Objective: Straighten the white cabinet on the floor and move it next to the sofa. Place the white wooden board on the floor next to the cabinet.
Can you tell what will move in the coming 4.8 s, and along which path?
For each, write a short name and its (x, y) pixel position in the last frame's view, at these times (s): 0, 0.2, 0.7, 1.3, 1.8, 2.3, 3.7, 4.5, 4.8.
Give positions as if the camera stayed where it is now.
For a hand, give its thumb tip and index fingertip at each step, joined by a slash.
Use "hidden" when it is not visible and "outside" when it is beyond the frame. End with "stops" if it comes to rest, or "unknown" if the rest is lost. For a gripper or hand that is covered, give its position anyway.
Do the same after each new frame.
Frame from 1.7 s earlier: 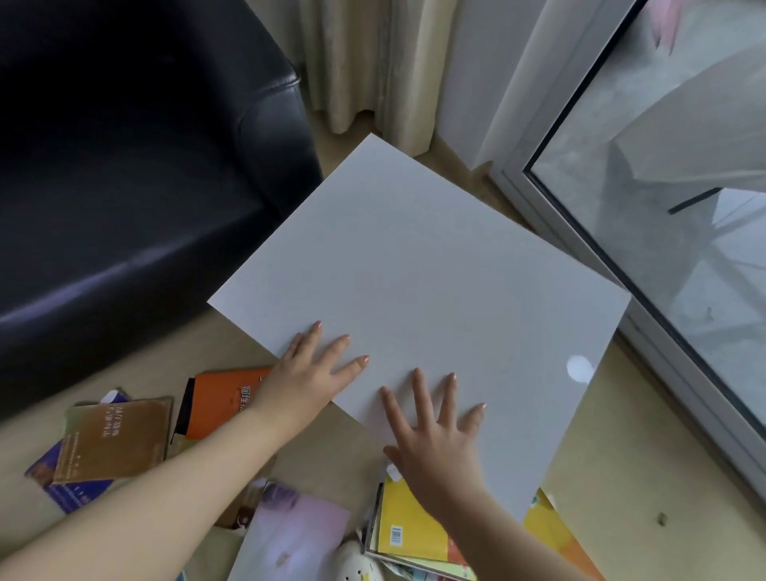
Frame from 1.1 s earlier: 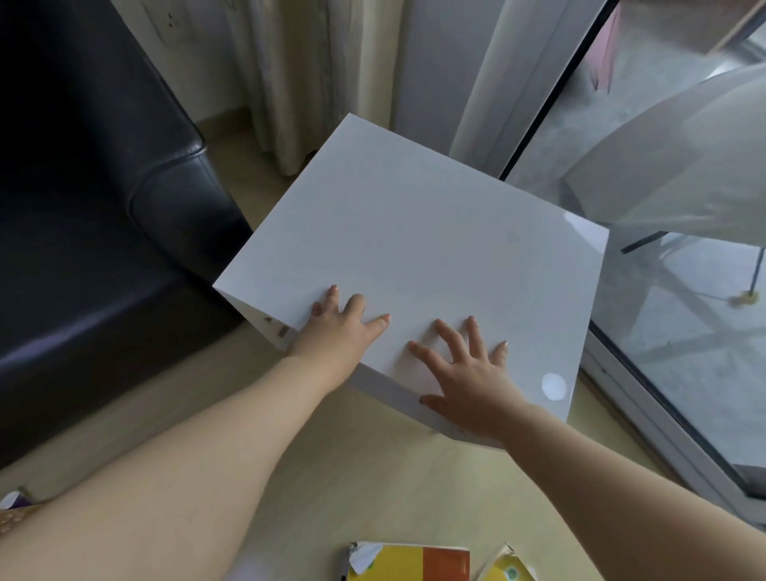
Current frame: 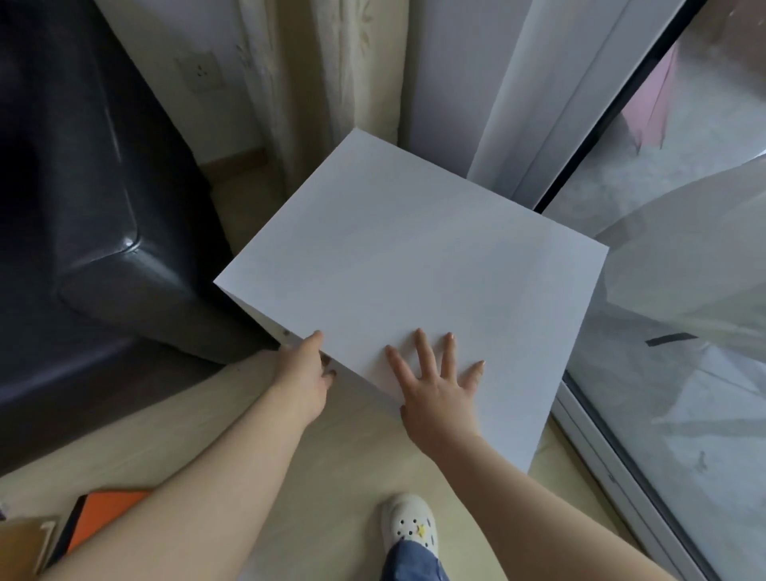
white open-front cabinet: (421, 287) (419, 285) (389, 313) (379, 302) (371, 313) (411, 266) stops
left hand: (323, 333)/(317, 334) (330, 335)/(335, 330) (294, 370)/(297, 362) (289, 367)/(289, 361) (269, 415)/(271, 419) outside outside outside outside
right hand: (414, 392)/(391, 334) (418, 392)/(389, 333) (403, 498)/(373, 409) (406, 472)/(373, 391) (354, 442)/(344, 375) outside outside outside outside

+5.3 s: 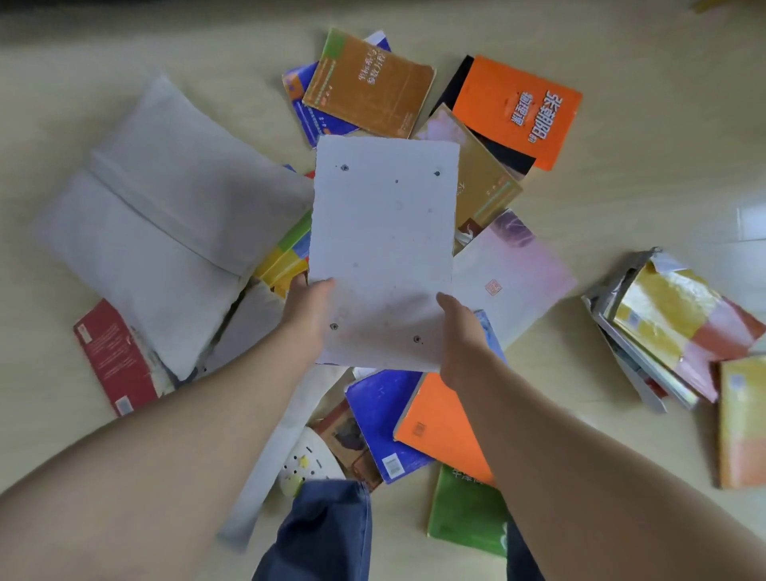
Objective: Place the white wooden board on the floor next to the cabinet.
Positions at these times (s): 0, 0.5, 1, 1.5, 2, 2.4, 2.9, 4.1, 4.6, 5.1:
white wooden board with legs (small stool): (383, 252) (406, 253) outside outside outside outside outside (738, 181) (720, 120) (742, 147)
left hand: (340, 278)/(337, 276) (337, 257)/(363, 264) outside outside outside outside outside (672, 207)/(685, 217) (651, 149)/(648, 154) (660, 187)/(657, 186)
right hand: (436, 299)/(433, 313) (501, 293)/(474, 303) outside outside outside outside outside outside/(760, 280) (758, 208)/(734, 226) (764, 240)/(739, 257)

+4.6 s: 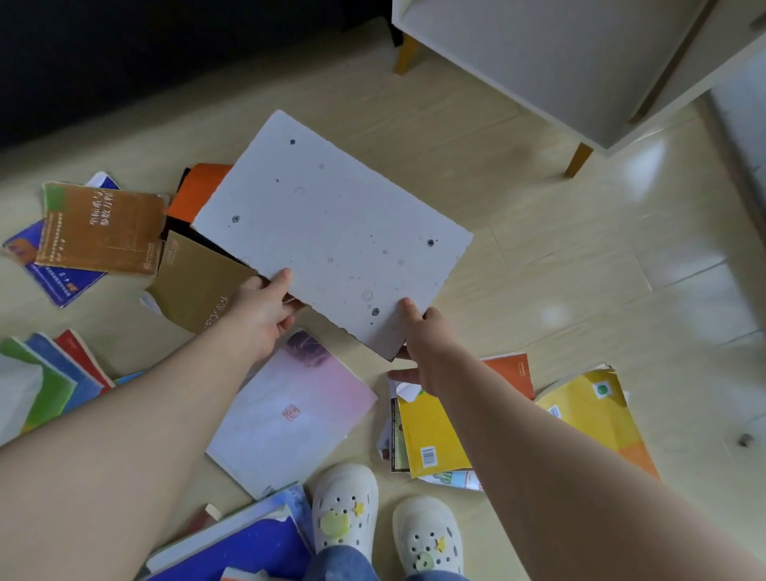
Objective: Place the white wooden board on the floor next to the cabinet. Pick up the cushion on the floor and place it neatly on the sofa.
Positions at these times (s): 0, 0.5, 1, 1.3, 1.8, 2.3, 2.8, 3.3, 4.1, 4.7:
white wooden board with legs (small stool): (333, 231) (351, 257) (361, 260) stops
left hand: (288, 271)/(290, 275) (310, 305)/(311, 302) (323, 368)/(333, 377) (350, 509)/(367, 510) unknown
right hand: (404, 301)/(399, 319) (418, 332)/(410, 351) (465, 434)/(455, 458) (497, 531)/(476, 548) outside unknown

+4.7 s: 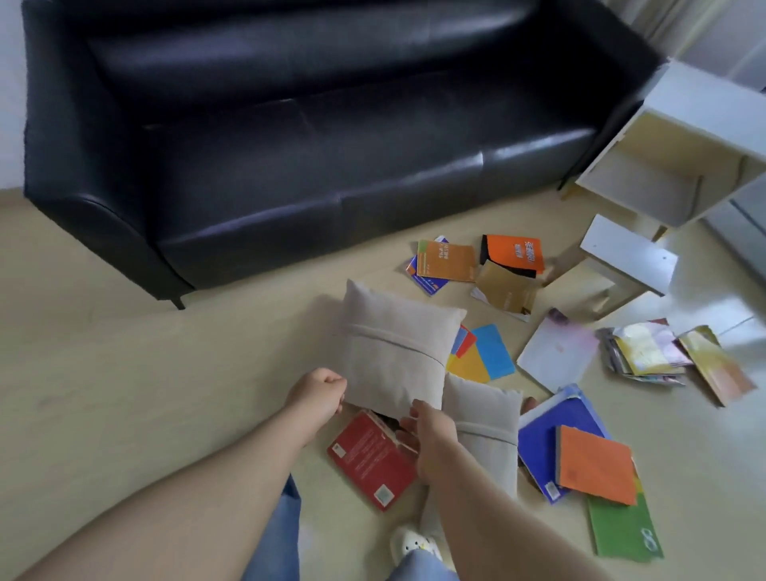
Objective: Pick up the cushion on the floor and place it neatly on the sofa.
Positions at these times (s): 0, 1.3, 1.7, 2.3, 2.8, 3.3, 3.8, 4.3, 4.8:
beige square cushion: (395, 350) (395, 350) (390, 352) (381, 317) (286, 306) (257, 180) (217, 76) (204, 27) (199, 38)
left hand: (335, 382)/(343, 388) (336, 374)/(308, 376) (331, 379)/(324, 382) (371, 290)/(369, 289) (294, 228)/(273, 224) (141, 25)/(119, 21) outside outside outside
right hand: (408, 406)/(402, 413) (347, 410)/(343, 414) (350, 408)/(344, 412) (368, 350)/(363, 355) (305, 306)/(341, 283) (234, 126)/(242, 123) outside outside outside

